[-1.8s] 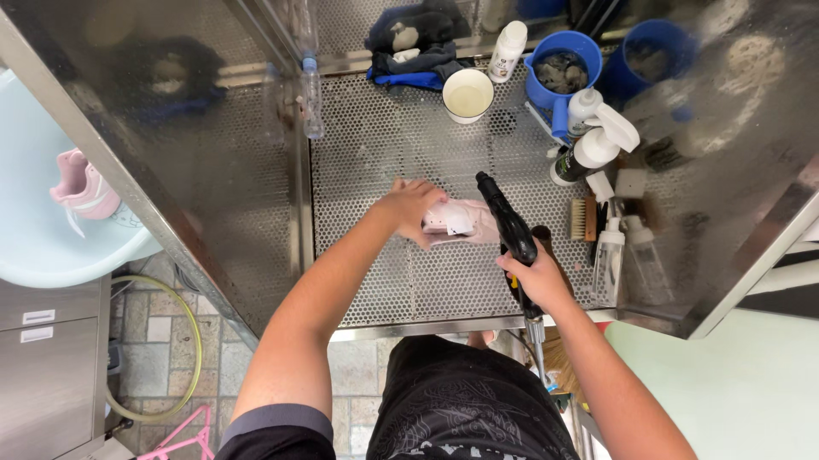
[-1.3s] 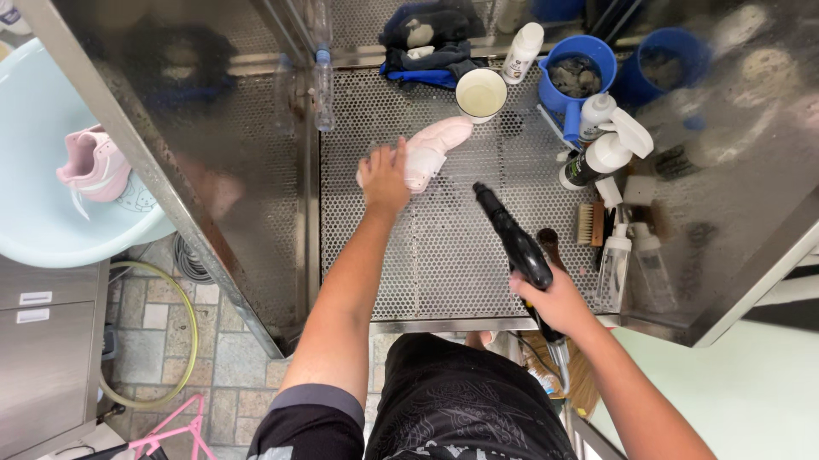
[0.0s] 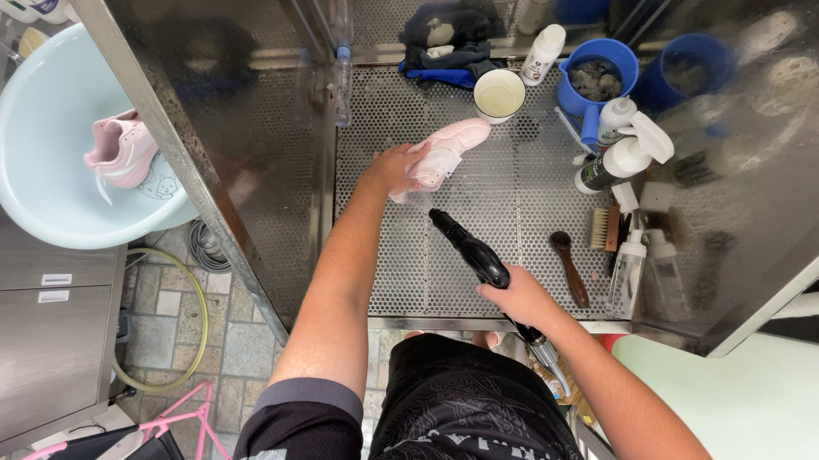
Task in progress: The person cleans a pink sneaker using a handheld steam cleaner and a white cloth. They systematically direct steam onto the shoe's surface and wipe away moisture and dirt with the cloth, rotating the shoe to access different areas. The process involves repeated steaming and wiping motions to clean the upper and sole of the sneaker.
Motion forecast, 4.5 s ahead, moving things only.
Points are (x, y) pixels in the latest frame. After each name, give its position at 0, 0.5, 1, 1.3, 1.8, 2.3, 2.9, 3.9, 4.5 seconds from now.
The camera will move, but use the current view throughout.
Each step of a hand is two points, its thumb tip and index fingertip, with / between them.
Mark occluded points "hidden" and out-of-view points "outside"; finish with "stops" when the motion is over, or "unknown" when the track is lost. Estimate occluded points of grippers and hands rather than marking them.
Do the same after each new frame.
black steam cleaner gun: (482, 259) (489, 255) (489, 250) (486, 250) (507, 261) (521, 254) (513, 247) (508, 256) (507, 255)
right hand: (479, 289)/(491, 295) (481, 281)/(491, 288) (478, 274)/(491, 287) (476, 273)/(487, 286) (496, 284)/(501, 291) (511, 276)/(517, 281) (502, 269)/(513, 276) (496, 279)/(505, 286) (495, 278)/(502, 283)

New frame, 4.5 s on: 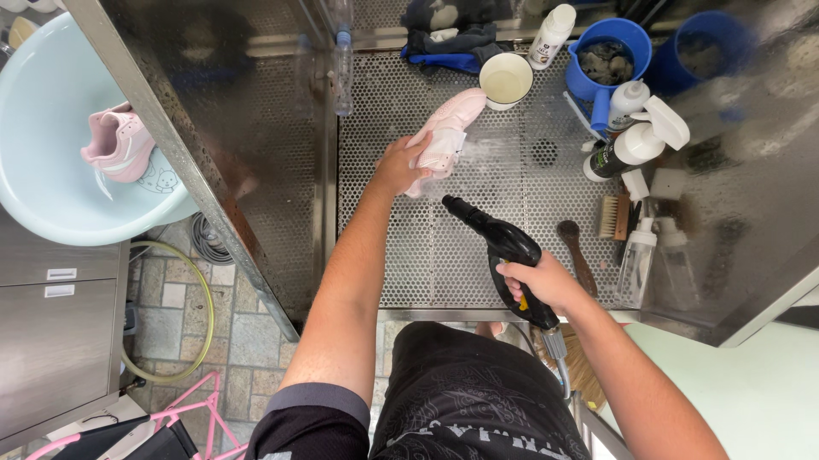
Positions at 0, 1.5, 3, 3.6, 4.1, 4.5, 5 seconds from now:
pink sneaker with white tag: (443, 139) (440, 173) (349, 87) (391, 106) (396, 108) (390, 108) (384, 111)
black steam cleaner gun: (512, 245) (549, 249) (539, 253) (501, 224) (485, 215) stops
left hand: (431, 177)/(431, 136) (442, 175)/(438, 173) (358, 99)/(309, 103) (404, 128)/(357, 109) (407, 129)/(360, 113) (404, 134)/(357, 117) (399, 131)/(354, 119)
right hand: (500, 269)/(507, 274) (533, 270)/(534, 275) (525, 286)/(530, 274) (488, 249)/(497, 260) (472, 240)/(485, 251) (468, 235)/(481, 249) (470, 240)/(478, 248)

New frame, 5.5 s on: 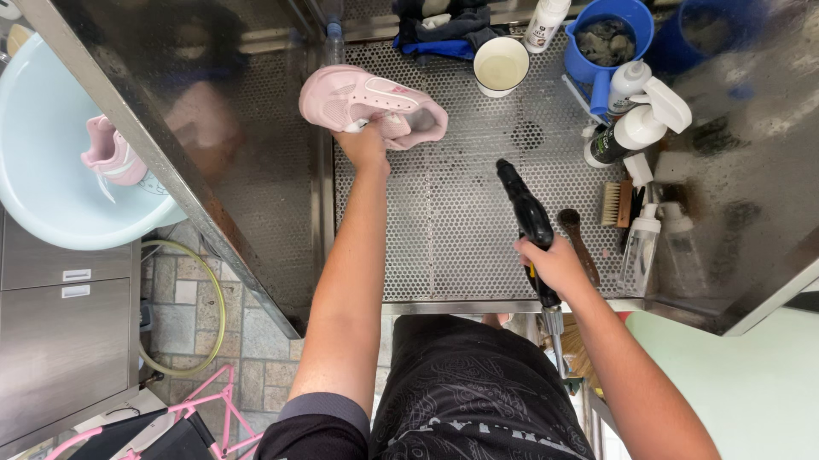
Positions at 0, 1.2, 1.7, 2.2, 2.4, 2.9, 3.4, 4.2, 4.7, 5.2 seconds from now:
pink sneaker with white tag: (371, 106) (392, 166) (422, 178) (444, 176) (443, 178) (440, 175) (416, 167) (413, 138) stops
black steam cleaner gun: (532, 222) (529, 234) (538, 233) (489, 219) (488, 220) (488, 211) (541, 224) (510, 214) (497, 212) (494, 216)
left hand: (378, 115)/(339, 109) (384, 172)/(390, 164) (425, 199)/(402, 186) (454, 170)/(402, 163) (453, 175)/(401, 165) (457, 176)/(403, 169) (412, 151)/(393, 122) (412, 158)/(400, 110) (405, 153)/(397, 109) (412, 161)/(399, 112)
right hand: (517, 245)/(520, 248) (516, 262)/(526, 262) (524, 256)/(531, 258) (480, 251)/(493, 261) (479, 249)/(493, 263) (479, 241)/(487, 252) (523, 250)/(528, 256) (493, 240)/(502, 255) (484, 240)/(497, 256) (482, 241)/(495, 257)

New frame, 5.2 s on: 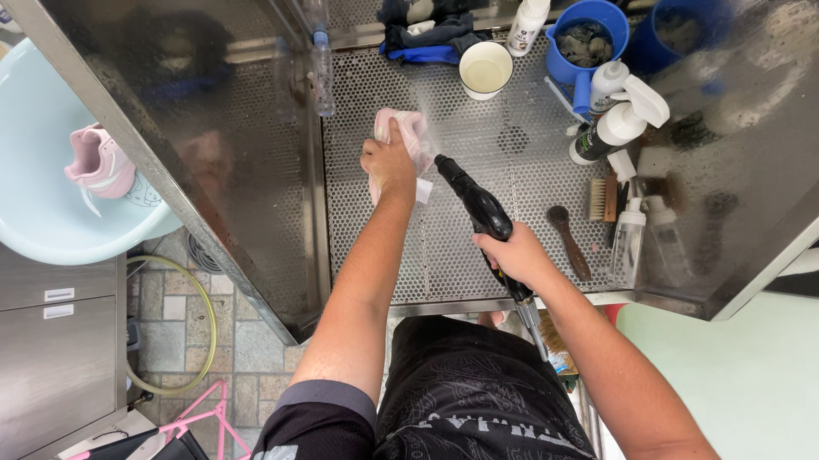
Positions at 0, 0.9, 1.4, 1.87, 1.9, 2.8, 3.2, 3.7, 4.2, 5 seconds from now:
pink sneaker with white tag: (404, 144) (397, 130) (390, 75) (389, 109) (390, 115) (390, 151) (392, 151) (398, 168) (419, 184) (414, 176)
black steam cleaner gun: (486, 213) (529, 232) (522, 235) (526, 234) (526, 235) (484, 222) (480, 220) (517, 221) (522, 232) (513, 232)
left hand: (404, 165)/(390, 118) (380, 152)/(381, 97) (393, 79)/(423, 50) (381, 114)/(396, 69) (379, 115)/(391, 73) (381, 163)/(379, 121) (379, 162)/(380, 122) (392, 156)/(387, 146) (404, 185)/(397, 174) (392, 171)/(380, 157)
right hand: (475, 239)/(488, 254) (516, 255)/(522, 259) (514, 264)/(523, 262) (513, 262)/(521, 264) (514, 261)/(522, 264) (479, 251)/(493, 262) (476, 253)/(489, 261) (511, 253)/(517, 253) (515, 262)/(522, 262) (506, 265)/(512, 263)

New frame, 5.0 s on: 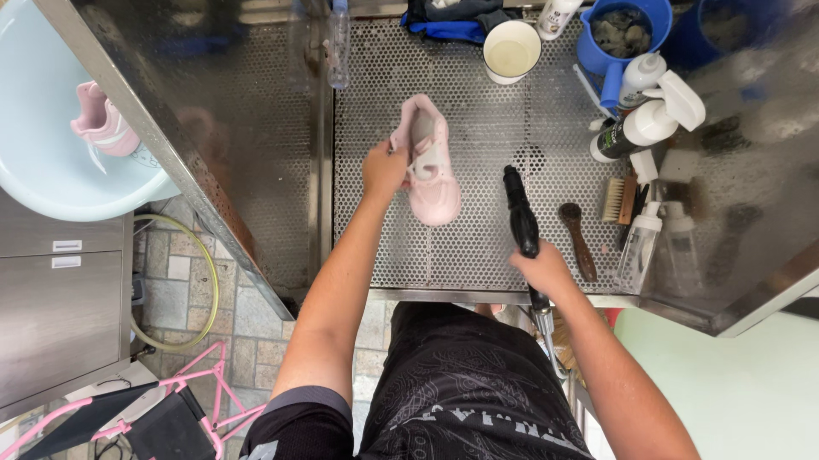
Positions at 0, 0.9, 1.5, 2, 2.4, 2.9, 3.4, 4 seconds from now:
pink sneaker with white tag: (426, 158) (467, 194) (465, 189) (466, 187) (468, 188) (464, 183) (479, 187) (449, 175)
black steam cleaner gun: (523, 225) (489, 203) (495, 206) (499, 205) (501, 205) (518, 222) (579, 256) (574, 241)
left hand: (403, 152)/(392, 135) (446, 204)/(476, 142) (449, 202)/(472, 148) (453, 200)/(475, 147) (453, 199)/(474, 150) (441, 171)/(445, 123) (480, 169)/(472, 172) (483, 222)/(482, 186)
right hand: (512, 259)/(519, 257) (487, 230)/(493, 225) (489, 231)/(496, 225) (493, 229)/(497, 230) (495, 231)/(498, 231) (509, 247)/(512, 251) (567, 283)/(565, 276) (561, 265)/(560, 264)

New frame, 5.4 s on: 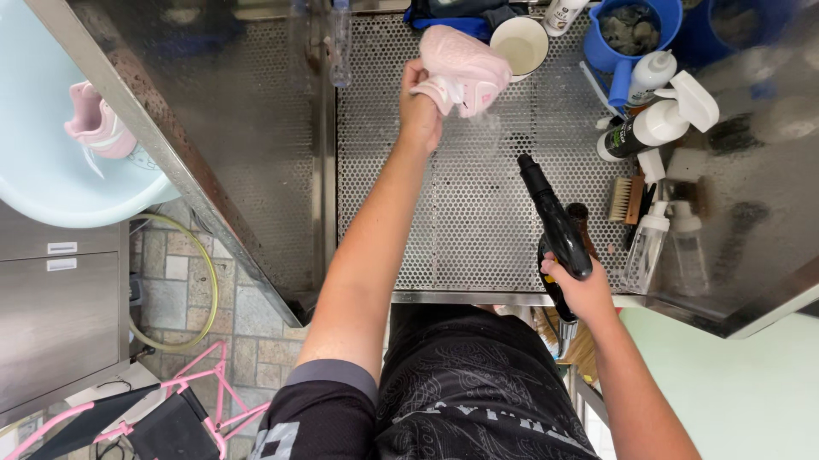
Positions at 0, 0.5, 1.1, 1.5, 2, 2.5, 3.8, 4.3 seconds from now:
pink sneaker with white tag: (462, 72) (437, 107) (435, 152) (406, 136) (403, 132) (405, 131) (397, 136) (404, 132)
black steam cleaner gun: (563, 238) (560, 238) (545, 239) (534, 236) (503, 211) (489, 199) (522, 218) (469, 188)
left hand: (445, 75)/(435, 58) (412, 123)/(409, 118) (443, 180)/(427, 145) (429, 157)/(410, 126) (407, 141)/(401, 129) (407, 139)/(400, 130) (391, 132)/(385, 122) (401, 140)/(397, 130)
right hand: (546, 263)/(548, 257) (543, 265)/(547, 261) (532, 265)/(534, 261) (522, 267)/(530, 260) (493, 240)/(503, 245) (482, 230)/(491, 230) (512, 248)/(518, 251) (465, 219)/(475, 218)

